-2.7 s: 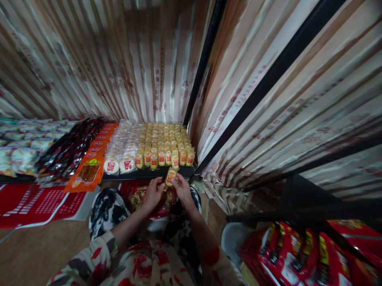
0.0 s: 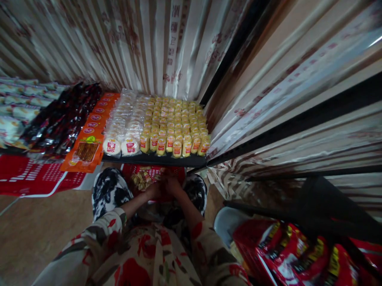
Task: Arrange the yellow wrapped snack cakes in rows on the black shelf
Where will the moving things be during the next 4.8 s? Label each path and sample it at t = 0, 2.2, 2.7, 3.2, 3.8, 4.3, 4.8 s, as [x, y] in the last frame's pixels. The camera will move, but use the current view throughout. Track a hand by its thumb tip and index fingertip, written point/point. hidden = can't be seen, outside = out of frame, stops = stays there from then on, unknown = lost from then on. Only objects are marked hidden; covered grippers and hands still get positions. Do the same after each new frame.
yellow wrapped snack cake: hidden [163, 171] [158, 184] [158, 194] [157, 188] [161, 161] [165, 154]
left hand: [162, 184]/[161, 185] [157, 170]/[158, 168] [157, 184]/[156, 180] [158, 200]/[155, 193] [156, 191]/[157, 188] [160, 166]/[158, 164] [164, 159]/[162, 157]

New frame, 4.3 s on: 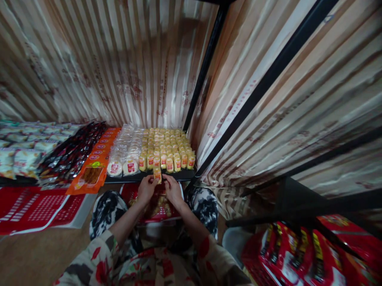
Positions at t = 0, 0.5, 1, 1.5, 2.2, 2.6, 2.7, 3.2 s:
yellow wrapped snack cake: [158, 174] [160, 169] [163, 164] stops
left hand: [157, 179]/[156, 179] [160, 173]/[159, 173] [162, 170]/[160, 170] [162, 170]/[158, 168] [165, 169]/[162, 166] [163, 170]/[159, 162] [163, 170]/[160, 163] [164, 171]/[164, 165]
right hand: [167, 183]/[162, 175] [165, 175]/[163, 165] [166, 172]/[166, 163] [167, 177]/[166, 165] [174, 177]/[169, 167] [174, 178]/[171, 167] stops

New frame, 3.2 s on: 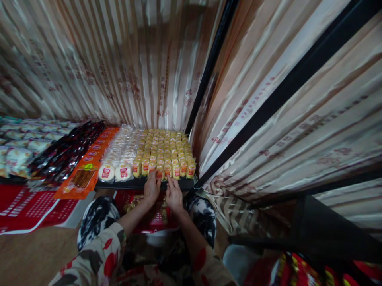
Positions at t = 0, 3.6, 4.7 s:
yellow wrapped snack cake: hidden [151, 202] [182, 177]
left hand: [159, 179]/[159, 172] [151, 203]/[152, 200] [181, 179]/[184, 173]
right hand: [169, 190]/[166, 176] [157, 208]/[155, 205] [179, 198]/[183, 184]

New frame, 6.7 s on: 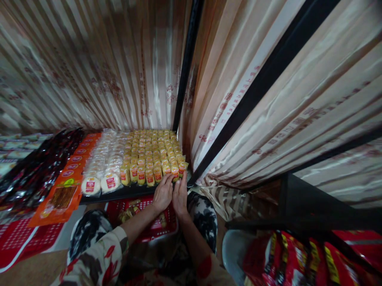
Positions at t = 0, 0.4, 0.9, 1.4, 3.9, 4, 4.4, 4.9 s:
yellow wrapped snack cake: hidden hidden hidden hidden hidden hidden [151, 207] [136, 202]
left hand: [170, 184]/[174, 176] [168, 187]/[174, 176] [174, 184]/[176, 175] [173, 196]/[176, 191] [153, 208]/[157, 206] [151, 210]/[155, 207] [149, 213]/[151, 208] [135, 207]/[138, 200]
right hand: [179, 181]/[184, 171] [179, 176]/[183, 167] [179, 175]/[182, 167] [176, 185]/[177, 175] [157, 206]/[155, 209] [156, 206]/[155, 209] [151, 206]/[152, 200] [139, 201]/[141, 193]

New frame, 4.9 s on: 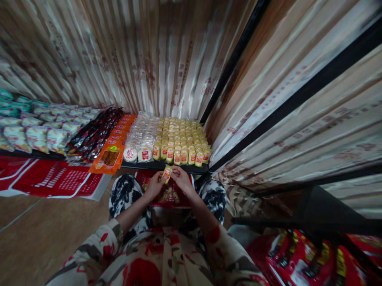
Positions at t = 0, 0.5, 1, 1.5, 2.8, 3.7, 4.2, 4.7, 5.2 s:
yellow wrapped snack cake: [167, 174] [172, 170] [171, 168] [168, 167] [161, 152] [163, 151] [165, 149] stops
left hand: [166, 177]/[166, 174] [169, 174]/[170, 170] [160, 161]/[162, 154] [160, 163]/[162, 153] [162, 162]/[160, 153] [163, 160]/[163, 151] stops
right hand: [170, 173]/[171, 168] [174, 172]/[174, 168] [173, 170]/[173, 168] [170, 171]/[170, 169] [165, 157]/[166, 152] [170, 161]/[167, 152] [169, 159]/[167, 152] [171, 158]/[168, 152] [172, 158]/[171, 150]

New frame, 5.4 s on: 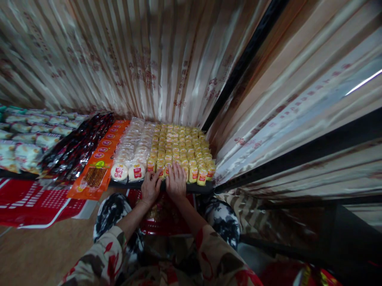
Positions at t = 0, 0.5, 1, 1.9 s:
right hand: [169, 177]/[168, 165] [177, 193]/[173, 182] [177, 194]/[173, 181] [176, 189]/[172, 176]

